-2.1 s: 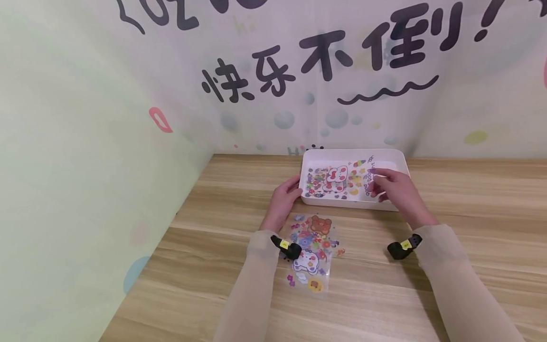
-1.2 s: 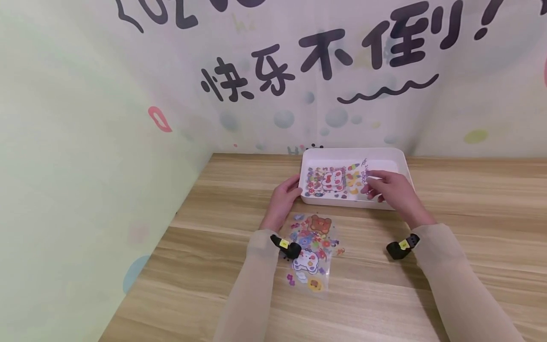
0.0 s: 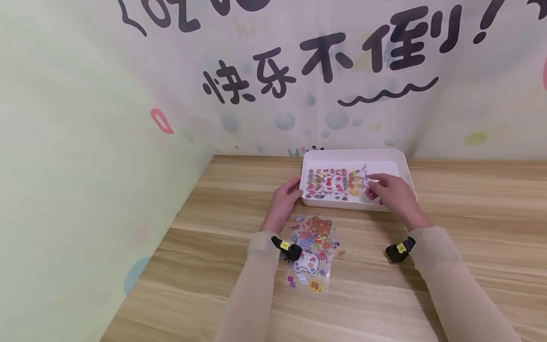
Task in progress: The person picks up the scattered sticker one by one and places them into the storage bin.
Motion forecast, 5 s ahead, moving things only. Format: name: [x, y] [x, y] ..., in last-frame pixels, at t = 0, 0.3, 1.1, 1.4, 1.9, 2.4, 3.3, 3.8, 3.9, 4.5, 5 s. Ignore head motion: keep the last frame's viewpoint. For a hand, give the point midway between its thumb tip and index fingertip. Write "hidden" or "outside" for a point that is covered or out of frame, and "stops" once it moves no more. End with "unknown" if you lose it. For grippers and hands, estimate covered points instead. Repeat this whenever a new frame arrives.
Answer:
right hand: [367, 180] [369, 180] [370, 180] [368, 184] [368, 185] [366, 188] [364, 190] [365, 186] [365, 186] [363, 185] [353, 184]

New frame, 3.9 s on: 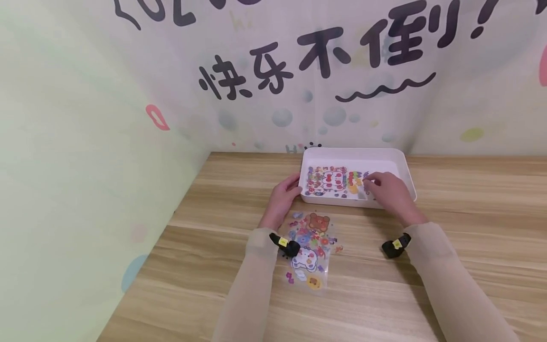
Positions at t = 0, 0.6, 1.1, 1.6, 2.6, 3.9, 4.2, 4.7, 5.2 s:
clear bear and game controller sticker sheet: [310, 250] [310, 250] [310, 250] [310, 250] [306, 247] [312, 244] [319, 243] [333, 249] [336, 225]
right hand: [363, 182] [361, 182] [351, 180] [330, 199] [320, 223] [329, 214] [337, 211] [345, 210] [357, 195]

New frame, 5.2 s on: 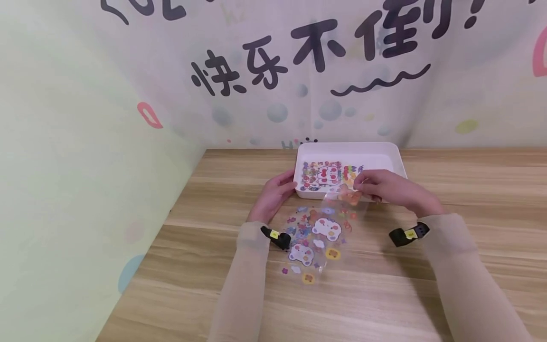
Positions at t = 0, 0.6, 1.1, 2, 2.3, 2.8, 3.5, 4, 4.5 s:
clear bear and game controller sticker sheet: [334, 220] [334, 192] [337, 178] [342, 163] [342, 163] [342, 161] [341, 163] [338, 167] [335, 170]
right hand: [354, 190] [365, 172] [373, 163] [384, 156] [381, 158] [379, 159] [375, 163] [372, 165] [366, 170]

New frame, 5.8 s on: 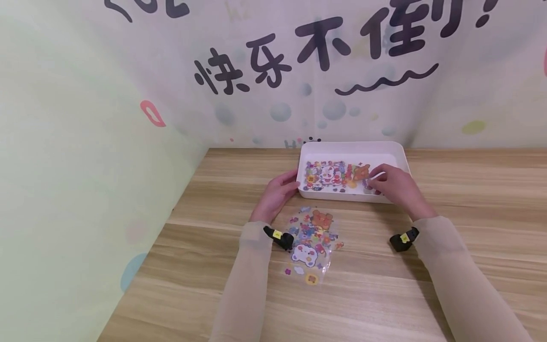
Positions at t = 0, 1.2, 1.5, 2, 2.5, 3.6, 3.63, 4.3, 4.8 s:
right hand: [369, 181] [365, 185] [365, 185] [366, 183] [363, 177] [337, 202] [337, 203] [330, 214] [327, 222]

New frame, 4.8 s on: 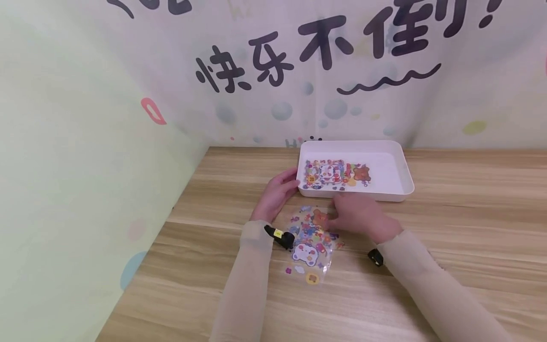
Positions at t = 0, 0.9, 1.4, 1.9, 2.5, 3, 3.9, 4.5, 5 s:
clear bear and game controller sticker sheet: [312, 244] [319, 249] [321, 249] [325, 249] [335, 246] [338, 241] [339, 225] [343, 207] [344, 192]
right hand: [328, 222] [330, 223] [328, 219] [333, 210] [340, 207] [347, 201] [356, 190] [365, 178] [375, 167]

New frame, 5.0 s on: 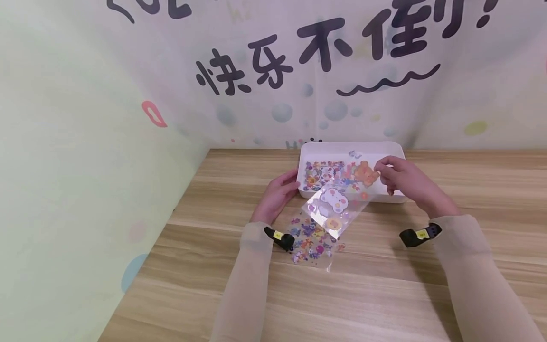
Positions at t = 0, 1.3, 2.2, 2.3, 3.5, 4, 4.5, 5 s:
clear bear and game controller sticker sheet: [344, 193] [350, 161] [348, 161] [348, 161] [343, 165] [339, 168] [338, 170] [337, 172]
right hand: [375, 168] [391, 157] [386, 160] [385, 160] [376, 165] [369, 172] [368, 174] [366, 176]

